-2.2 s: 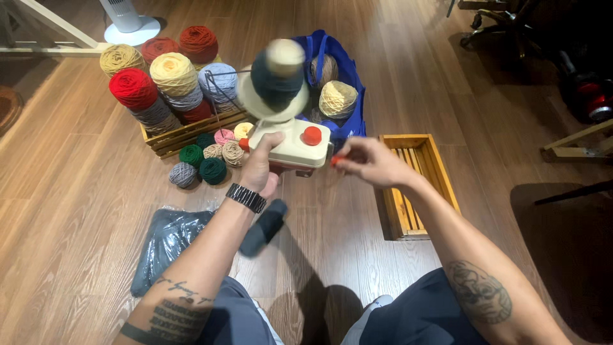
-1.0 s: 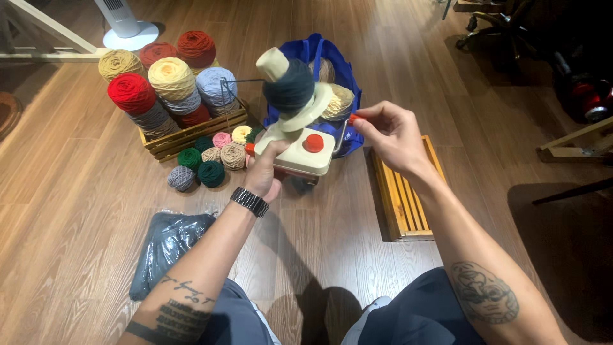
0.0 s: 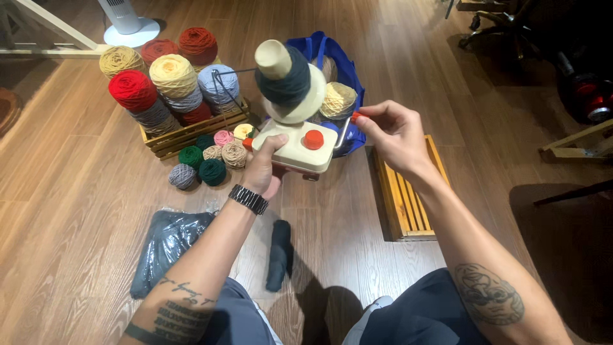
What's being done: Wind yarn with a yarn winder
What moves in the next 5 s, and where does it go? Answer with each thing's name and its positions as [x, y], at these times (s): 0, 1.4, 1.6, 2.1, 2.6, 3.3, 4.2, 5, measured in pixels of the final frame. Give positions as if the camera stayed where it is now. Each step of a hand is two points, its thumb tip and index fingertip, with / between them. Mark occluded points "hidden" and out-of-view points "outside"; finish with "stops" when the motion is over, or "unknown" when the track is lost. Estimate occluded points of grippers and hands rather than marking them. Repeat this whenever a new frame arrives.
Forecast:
cream hand-crank yarn winder with dark teal yarn: [292, 134] [292, 145] [296, 143] [304, 141] [293, 141] [296, 140] [301, 144] [298, 135]
left hand: [290, 135]/[281, 127] [292, 142]/[277, 133] [294, 147]/[280, 139] [301, 145]/[283, 137] [292, 143]/[278, 134] [297, 143]/[281, 136] [300, 137]/[282, 122] [294, 137]/[281, 130]
right hand: [353, 118]/[357, 108] [336, 185]/[331, 181] [331, 192]/[332, 188] [365, 127]/[366, 117] [327, 190]/[327, 183] [355, 136]/[354, 134] [362, 131]/[360, 126] [357, 123]/[359, 114]

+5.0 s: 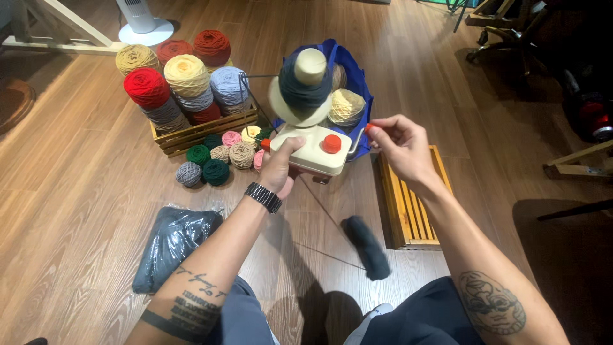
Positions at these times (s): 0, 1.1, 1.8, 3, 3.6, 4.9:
right hand: [369, 129]/[371, 120] [364, 139]/[368, 127] [342, 175]/[344, 168] [361, 131]/[366, 121] [334, 194]/[336, 185] [362, 135]/[367, 124]

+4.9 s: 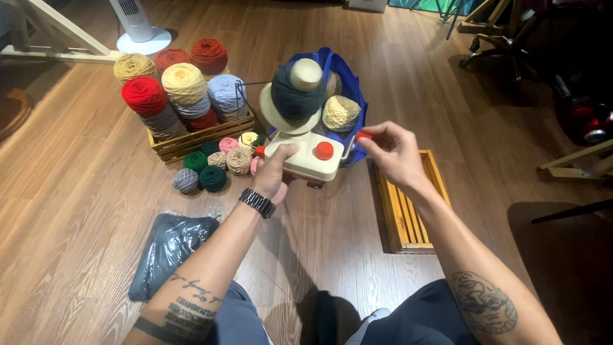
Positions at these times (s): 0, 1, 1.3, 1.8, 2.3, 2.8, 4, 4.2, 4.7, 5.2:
right hand: [356, 140]/[361, 128] [358, 140]/[359, 132] [361, 146]/[360, 139] [342, 179]/[339, 175] [348, 166]/[350, 157] [350, 160]/[353, 152] [365, 139]/[366, 131] [347, 164]/[349, 155] [345, 172]/[345, 166] [354, 152]/[353, 146]

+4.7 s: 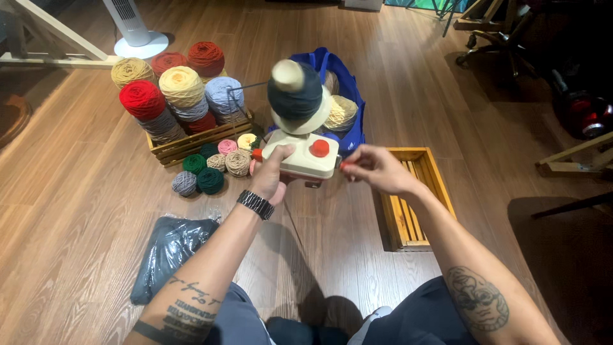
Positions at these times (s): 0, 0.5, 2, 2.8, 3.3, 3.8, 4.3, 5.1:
left hand: [295, 147]/[285, 144] [295, 146]/[279, 145] [302, 141]/[287, 134] [297, 141]/[282, 122] [299, 146]/[292, 132] [307, 147]/[294, 135] [297, 146]/[284, 141] [297, 138]/[283, 134]
right hand: [343, 172]/[343, 166] [351, 152]/[350, 146] [346, 162]/[350, 153] [337, 193]/[335, 185] [336, 179]/[336, 172] [365, 137]/[369, 128] [339, 181]/[339, 178] [340, 188]/[338, 181]

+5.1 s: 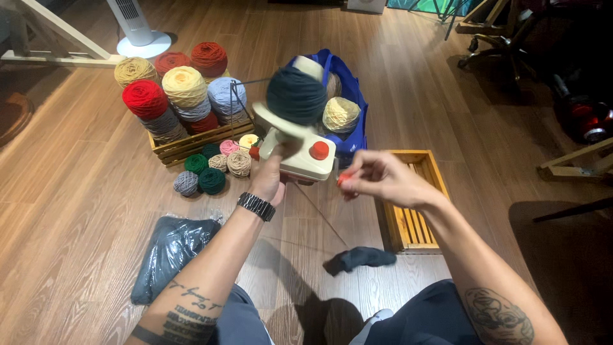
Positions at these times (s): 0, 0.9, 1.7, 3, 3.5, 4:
cream hand-crank yarn winder with dark teal yarn: [298, 146] [298, 142] [306, 148] [294, 145] [310, 150] [302, 146]
left hand: [298, 139]/[284, 134] [302, 136]/[273, 139] [307, 147]/[285, 143] [293, 148]/[279, 146] [306, 150]/[289, 145] [299, 147]/[283, 143]
right hand: [342, 189]/[339, 182] [340, 175]/[342, 167] [361, 143]/[363, 140] [328, 199]/[329, 191] [364, 140]/[367, 131] [336, 194]/[336, 189]

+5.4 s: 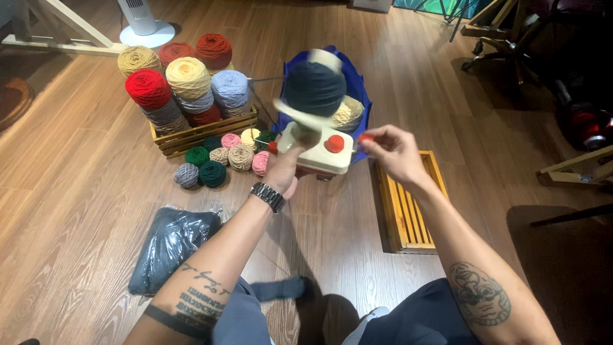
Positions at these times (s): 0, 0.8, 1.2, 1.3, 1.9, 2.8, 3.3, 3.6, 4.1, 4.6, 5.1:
cream hand-crank yarn winder with dark teal yarn: [313, 139] [308, 136] [314, 137] [313, 137] [309, 138] [296, 127] [311, 131] [305, 134] [287, 129] [304, 134] [289, 133]
left hand: [316, 139]/[300, 126] [305, 137]/[293, 135] [310, 139]/[296, 134] [308, 137]/[297, 132] [303, 133]/[295, 131] [274, 118]/[275, 114] [294, 125]/[294, 119] [283, 121]/[288, 119] [263, 120]/[272, 116] [281, 124]/[287, 122] [269, 126]/[277, 122]
right hand: [360, 143]/[363, 133] [347, 167]/[346, 161] [376, 131]/[377, 121] [378, 128]/[379, 119] [363, 145]/[363, 138] [330, 181]/[328, 177] [373, 127]/[374, 121] [371, 130]/[373, 125] [327, 186]/[325, 183] [363, 135]/[364, 131] [325, 194]/[327, 186]

